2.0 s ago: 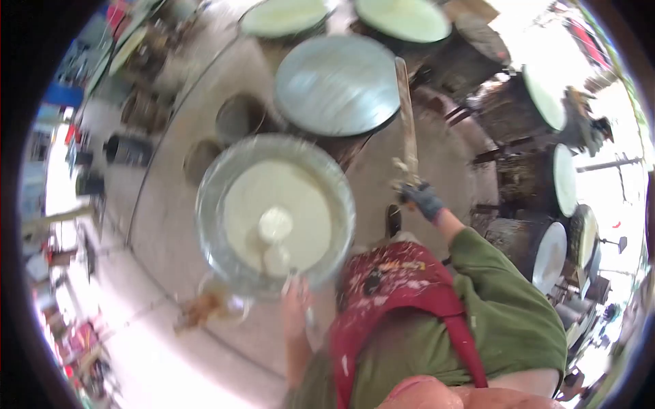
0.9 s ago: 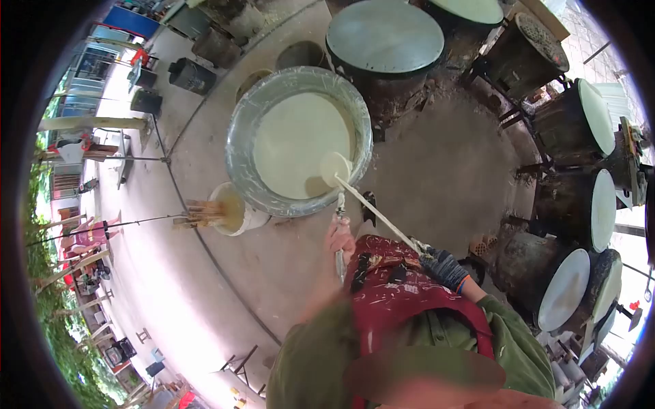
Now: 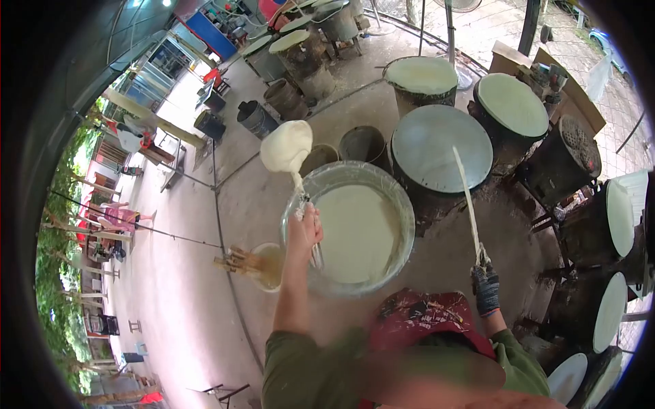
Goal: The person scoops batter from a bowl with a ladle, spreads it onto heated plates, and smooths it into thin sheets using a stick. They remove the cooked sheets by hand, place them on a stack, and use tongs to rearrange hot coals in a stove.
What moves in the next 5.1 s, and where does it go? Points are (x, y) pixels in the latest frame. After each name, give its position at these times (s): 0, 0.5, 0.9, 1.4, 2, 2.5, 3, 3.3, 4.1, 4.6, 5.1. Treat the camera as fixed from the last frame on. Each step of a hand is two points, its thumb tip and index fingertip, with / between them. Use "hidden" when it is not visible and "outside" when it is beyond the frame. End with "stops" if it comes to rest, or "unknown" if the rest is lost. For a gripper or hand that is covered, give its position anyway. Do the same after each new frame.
metal ladle: (297, 182) (435, 123) (452, 122) (393, 122) (388, 157) (404, 167) (412, 172) (404, 195) (438, 192) (376, 201) (388, 237)
flat wooden spreading stick: (470, 208) (490, 150) (474, 126) (461, 128) (445, 124) (454, 128) (449, 118) (448, 119) (457, 149) (412, 167) (448, 187)
left hand: (311, 202)/(320, 210) (438, 124)/(446, 132) (466, 128)/(464, 131) (417, 143)/(413, 141) (407, 173)/(407, 177) (426, 184)/(427, 188) (432, 189)/(435, 195) (424, 212)/(425, 220) (450, 219)/(442, 219) (402, 229)/(397, 225) (408, 256)/(410, 257)
right hand: (476, 265)/(477, 256) (513, 191)/(510, 189) (494, 158)/(494, 155) (482, 151)/(481, 146) (473, 139)/(470, 141) (474, 134)/(469, 133) (468, 123)/(462, 124) (466, 120)/(458, 121) (487, 139)/(479, 138) (436, 201)/(436, 202) (471, 205)/(471, 206)

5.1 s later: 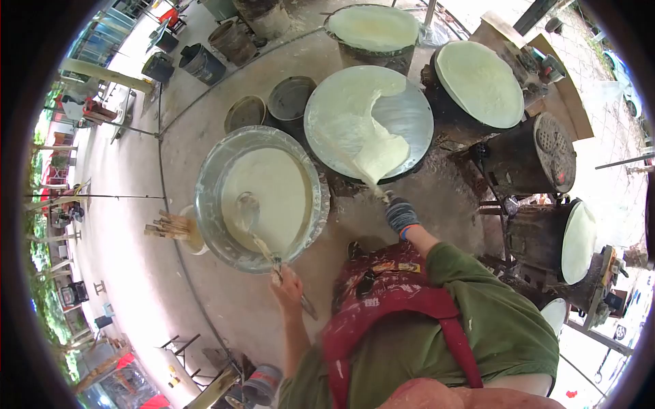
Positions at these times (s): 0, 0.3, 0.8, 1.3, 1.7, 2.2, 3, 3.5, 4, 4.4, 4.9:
metal ladle: (262, 245) (300, 228) (334, 213) (328, 225) (360, 155) (374, 111) (384, 75) (551, 171) (580, 294) (605, 231) (617, 186)
flat wooden spreading stick: (363, 174) (395, 147) (410, 151) (372, 86) (428, 113) (411, 139) (365, 155) (521, 271) (553, 302) (588, 232) (607, 203)
left hand: (284, 266)/(287, 266) (327, 252)/(330, 250) (360, 239)/(359, 236) (355, 246)/(355, 250) (377, 181)/(380, 190) (377, 126)/(378, 134) (366, 88)/(377, 100) (526, 174)/(529, 194) (576, 287)/(575, 301) (602, 227)/(599, 238) (615, 179)/(614, 189)
right hand: (387, 200)/(388, 199) (419, 186)/(419, 181) (449, 169)/(445, 167) (416, 119)/(416, 112) (452, 141)/(446, 140) (428, 174)/(425, 169) (397, 189)/(400, 185) (497, 305)/(506, 300) (531, 321)/(532, 320) (573, 252)/(575, 256) (596, 233)/(596, 232)

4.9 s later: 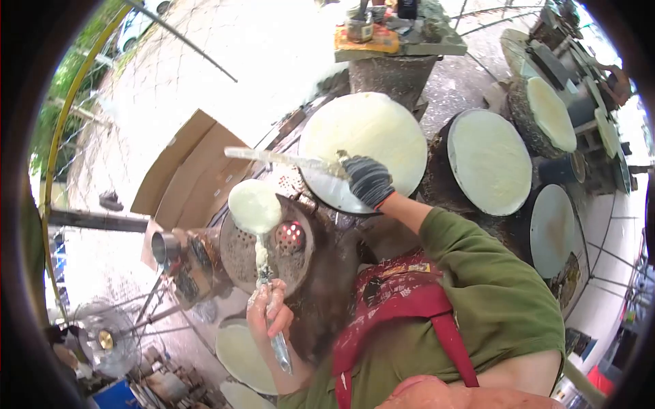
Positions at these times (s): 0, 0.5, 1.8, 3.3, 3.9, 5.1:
metal ladle: (261, 254) (346, 157) (402, 120) (288, 205) (304, 240) (331, 212)
flat wooden spreading stick: (287, 160) hidden (470, 115) (384, 124) (358, 143) (374, 158)
thin round pancake sheet: (366, 138) (494, 48) (550, 113) stops
left hand: (260, 287)/(279, 284) (321, 192)/(352, 185) (411, 137)/(406, 144) (313, 232)/(314, 236) (330, 257)/(332, 259) (348, 238)/(343, 245)
right hand: (352, 172)/(349, 167) (558, 49)/(560, 42) (491, 163)/(489, 150) (407, 147)/(402, 140) (406, 137)/(402, 137) (420, 144)/(415, 143)

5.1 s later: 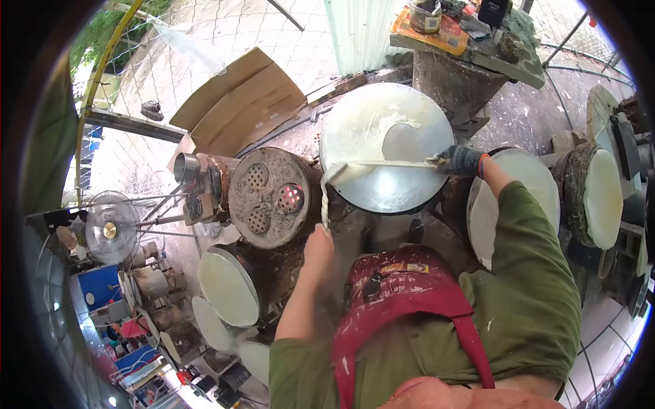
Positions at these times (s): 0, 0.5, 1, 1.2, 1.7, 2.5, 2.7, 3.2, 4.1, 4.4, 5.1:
metal ladle: (324, 199) (283, 215) (270, 234) (280, 237) (313, 242) (319, 238) (333, 232) (366, 158) (336, 168) (390, 190) (480, 212)
flat wooden spreading stick: (387, 164) (332, 176) (352, 196) (403, 178) (429, 169) (408, 135) (433, 173) (428, 160) (409, 177) (495, 265) (600, 213)
thin round pancake sheet: (520, 199) (520, 199) (520, 199) (520, 199) (520, 199) (520, 199) (520, 199) (520, 199) (520, 199) (520, 199) (531, 227)
left hand: (328, 230)/(323, 233) (287, 254)/(286, 251) (277, 265)/(279, 266) (289, 267)/(292, 268) (328, 276)/(329, 278) (331, 271)/(332, 274) (344, 266)/(346, 268) (370, 179)/(371, 186) (318, 188)/(323, 193) (353, 198)/(369, 215) (445, 227)/(467, 244)
right hand: (440, 169)/(438, 164) (341, 213)/(338, 215) (372, 230)/(375, 227) (410, 217)/(413, 221) (437, 205)/(440, 205) (433, 181)/(439, 169) (445, 215)/(442, 208) (444, 201)/(442, 193) (413, 209)/(414, 208) (476, 270)/(481, 261) (566, 255)/(573, 251)

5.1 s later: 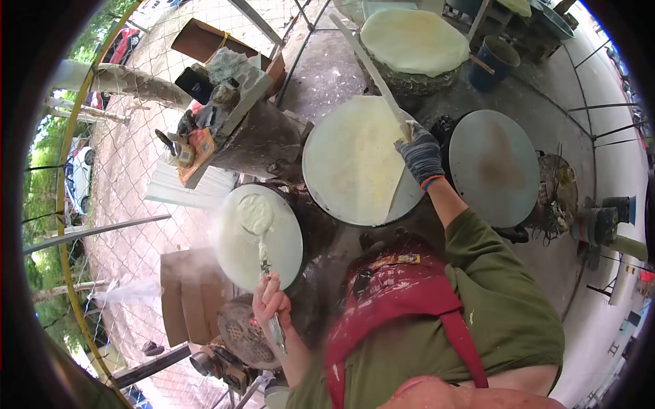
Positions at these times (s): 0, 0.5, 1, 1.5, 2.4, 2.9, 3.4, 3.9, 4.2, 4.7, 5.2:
metal ladle: (262, 248) (254, 256) (322, 326) outside (460, 397) (484, 404) outside outside (426, 383) (397, 158) (308, 151)
flat wooden spreading stick: (372, 75) (363, 70) (356, 66) (336, 174) (443, 396) (477, 375) outside (418, 384) (456, 261) (436, 134) (378, 135)
thin round pancake sheet: (374, 158) (426, 28) (406, 37) stops
left hand: (257, 281)/(271, 276) (255, 288)/(267, 280) (335, 357)/(345, 347) outside (467, 395)/(471, 391) (492, 400)/(491, 399) outside outside (429, 397)/(440, 391) (403, 168)/(413, 176) (330, 172)/(317, 168)
right hand: (398, 140)/(406, 124) outside (407, 51)/(397, 46) (394, 172)/(384, 158) (456, 389)/(444, 392) (489, 357)/(485, 358) (470, 396)/(462, 397) (460, 368)/(450, 364) (492, 283)/(488, 273) (469, 190)/(469, 176) (393, 180)/(398, 175)

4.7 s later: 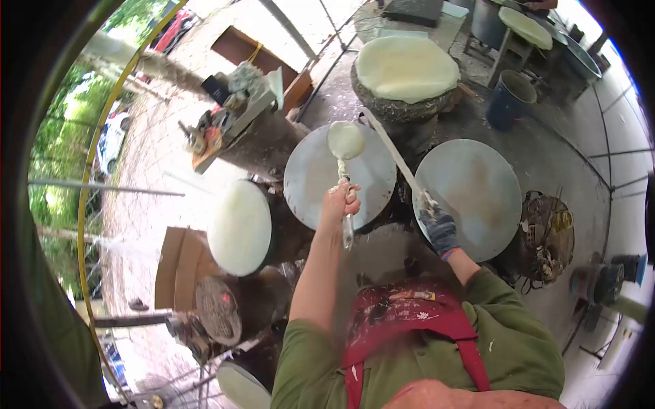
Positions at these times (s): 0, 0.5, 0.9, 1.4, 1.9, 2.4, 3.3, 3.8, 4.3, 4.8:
metal ladle: (343, 169) (285, 156) (266, 168) (241, 190) (259, 214) (266, 219) (279, 208) (281, 231) (237, 252) (258, 254)
flat wooden spreading stick: (394, 153) (355, 153) (355, 159) (357, 152) (330, 161) (340, 151) (321, 168) (330, 190) (338, 195) (352, 213)
left hand: (345, 179)/(358, 187) (297, 176)/(291, 171) (269, 196)/(271, 195) (254, 209)/(259, 209) (271, 233)/(275, 236) (278, 239)/(279, 244) (284, 228)/(279, 232) (281, 255)/(282, 255) (248, 278)/(251, 276) (272, 275)/(279, 278)
right hand: (422, 212)/(425, 199) (360, 194)/(368, 192) (369, 190)/(374, 182) (380, 176)/(378, 168) (357, 170)/(359, 169) (369, 161)/(367, 156) (362, 164)/(362, 163) (340, 225)/(334, 229) (338, 232)/(338, 237) (372, 239)/(374, 237)

